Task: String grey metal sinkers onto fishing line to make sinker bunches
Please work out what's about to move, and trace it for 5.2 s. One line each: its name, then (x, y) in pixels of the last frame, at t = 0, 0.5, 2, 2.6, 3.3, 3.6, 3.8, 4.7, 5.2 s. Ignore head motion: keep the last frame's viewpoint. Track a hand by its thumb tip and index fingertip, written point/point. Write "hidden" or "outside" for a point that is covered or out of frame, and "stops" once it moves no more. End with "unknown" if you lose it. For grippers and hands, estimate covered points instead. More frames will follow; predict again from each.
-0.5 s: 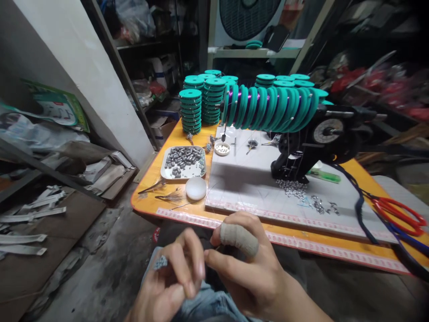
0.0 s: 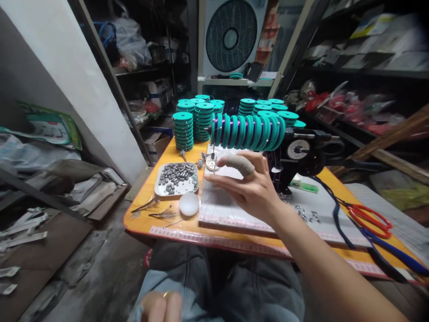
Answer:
bunch of small grey beads on wires: (159, 294) (165, 305) (170, 280) (163, 269) (200, 263) (183, 256) (181, 261) (178, 262) (189, 257)
thin purple fishing line: (204, 179) (197, 246) (199, 218) (196, 212) (203, 261) (206, 263) (206, 264) (203, 272) (210, 259)
right hand: (223, 178)/(214, 176) (235, 178)/(234, 192) (202, 219)/(199, 222) (201, 207)/(199, 210) (207, 262)/(201, 265) (218, 261)/(211, 259) (220, 262)/(213, 261) (217, 270)/(216, 279) (218, 255)/(219, 263)

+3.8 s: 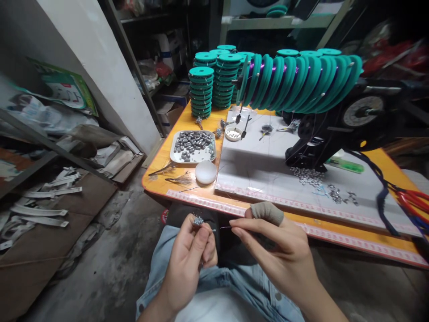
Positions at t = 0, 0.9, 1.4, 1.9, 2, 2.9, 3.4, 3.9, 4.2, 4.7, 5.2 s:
bunch of small grey beads on wires: (198, 221) (195, 222) (207, 219) (216, 223) (206, 221) (204, 225) (188, 216) (155, 176) hidden hidden hidden
thin purple fishing line: (224, 227) (221, 234) (229, 223) (223, 225) (220, 225) (220, 231) (216, 224) (231, 215) (233, 218) (244, 216) (238, 215)
left hand: (206, 223)/(205, 237) (204, 218)/(202, 233) (218, 223)/(219, 232) (219, 224)/(216, 238) (213, 222)/(209, 236) (209, 225)/(207, 241) (196, 211)/(198, 225) (172, 177)/(168, 180) (189, 150)/(196, 155) (205, 148)/(203, 153) (202, 151)/(200, 154)
right hand: (239, 227)/(232, 225) (236, 234)/(234, 241) (238, 221)/(239, 228) (229, 226)/(224, 229) (231, 227)/(224, 227) (227, 232)/(224, 238) (232, 223)/(233, 235) (246, 216)/(246, 226) (242, 219)/(238, 223) (251, 217)/(247, 222) (244, 215)/(240, 221)

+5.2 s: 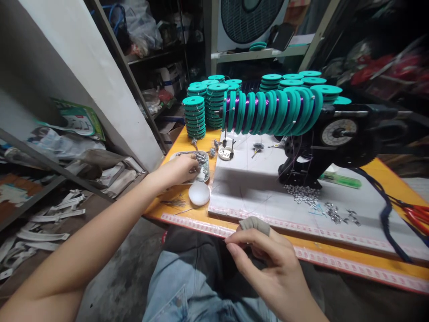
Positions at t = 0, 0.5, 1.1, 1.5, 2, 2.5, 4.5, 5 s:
bunch of small grey beads on wires: hidden (201, 211) (184, 239) (182, 244) (183, 250) (190, 239) (157, 259) (200, 246)
thin purple fishing line: (225, 241) (226, 243) (220, 252) (220, 253) (214, 250) (216, 251) (195, 270) (205, 249)
small grey metal sinker: hidden (222, 231) (215, 243) (216, 245) (218, 241) (216, 246) hidden hidden
left hand: (196, 171)/(194, 175) (220, 220)/(219, 218) (218, 245)/(211, 244) (220, 250)/(210, 248) (210, 250)/(210, 253) (213, 241)/(215, 245) (185, 255)/(187, 249) (206, 248)/(206, 261)
right hand: (232, 242)/(228, 248) (231, 244)/(228, 252) (219, 254)/(226, 269) (217, 255)/(226, 270) (216, 248)/(214, 251) (216, 247)/(215, 255) (209, 275)/(195, 278) (208, 248)/(201, 250)

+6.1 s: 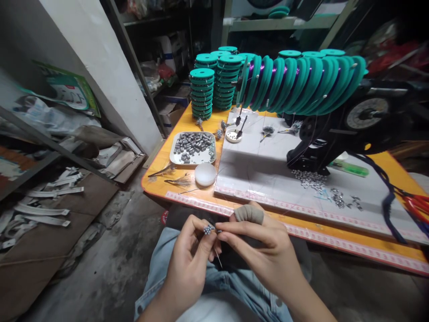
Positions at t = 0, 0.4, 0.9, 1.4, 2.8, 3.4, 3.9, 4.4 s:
bunch of small grey beads on wires: (208, 230) (192, 227) (126, 219) (207, 216) (187, 235) (186, 239) (187, 239) (196, 241)
thin purple fishing line: (217, 232) (213, 239) (239, 228) (220, 215) (210, 240) (212, 245) (213, 246) (216, 249)
left hand: (215, 227)/(210, 241) (197, 224)/(195, 240) (165, 215)/(158, 227) (220, 223)/(226, 230) (198, 236)/(198, 254) (198, 240)/(196, 257) (198, 241)/(196, 257) (208, 242)/(207, 256)
right hand: (222, 230)/(216, 230) (229, 238)/(229, 248) (241, 231)/(245, 243) (229, 216)/(221, 219) (221, 238)/(214, 236) (225, 243)/(217, 242) (224, 244)/(216, 243) (224, 246)/(214, 245)

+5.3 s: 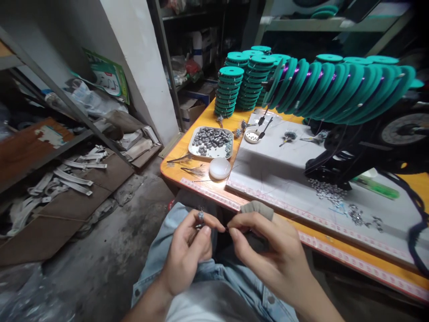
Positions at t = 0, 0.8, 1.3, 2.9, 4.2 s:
thin purple fishing line: (227, 228) (221, 222) (219, 225) (253, 231) (218, 223)
right hand: (235, 228)/(230, 231) (230, 223)/(225, 224) (228, 227)/(222, 230) (253, 236)/(251, 251) (227, 225)/(218, 224)

